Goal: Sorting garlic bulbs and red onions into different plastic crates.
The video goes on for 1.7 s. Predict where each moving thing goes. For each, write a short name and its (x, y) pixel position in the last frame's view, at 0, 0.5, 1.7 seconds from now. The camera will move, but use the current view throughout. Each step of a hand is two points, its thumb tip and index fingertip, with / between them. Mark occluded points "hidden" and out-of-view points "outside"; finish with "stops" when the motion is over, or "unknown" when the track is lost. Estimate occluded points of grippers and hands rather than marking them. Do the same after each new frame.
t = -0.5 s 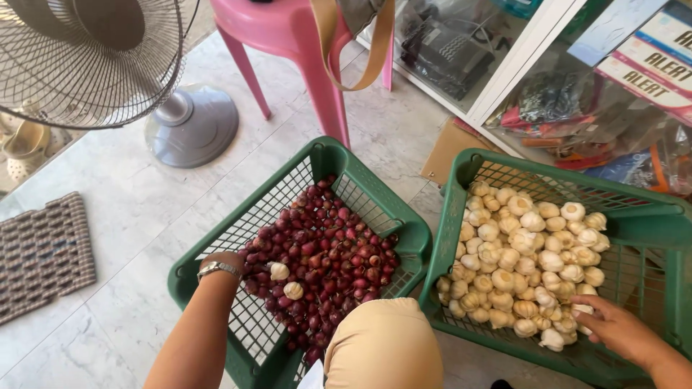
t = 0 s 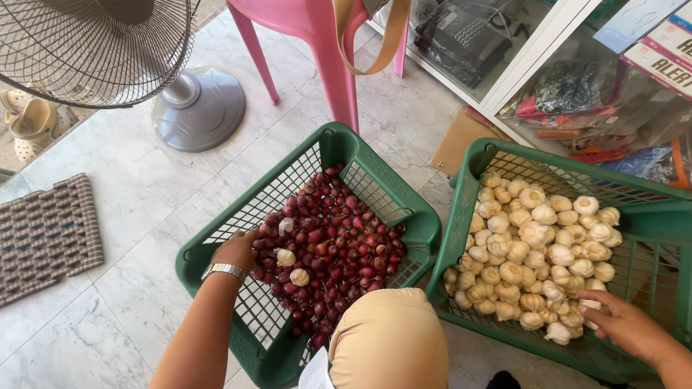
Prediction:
left hand: (254, 252)/(263, 232) (253, 254)/(244, 258) (252, 262)/(240, 263)

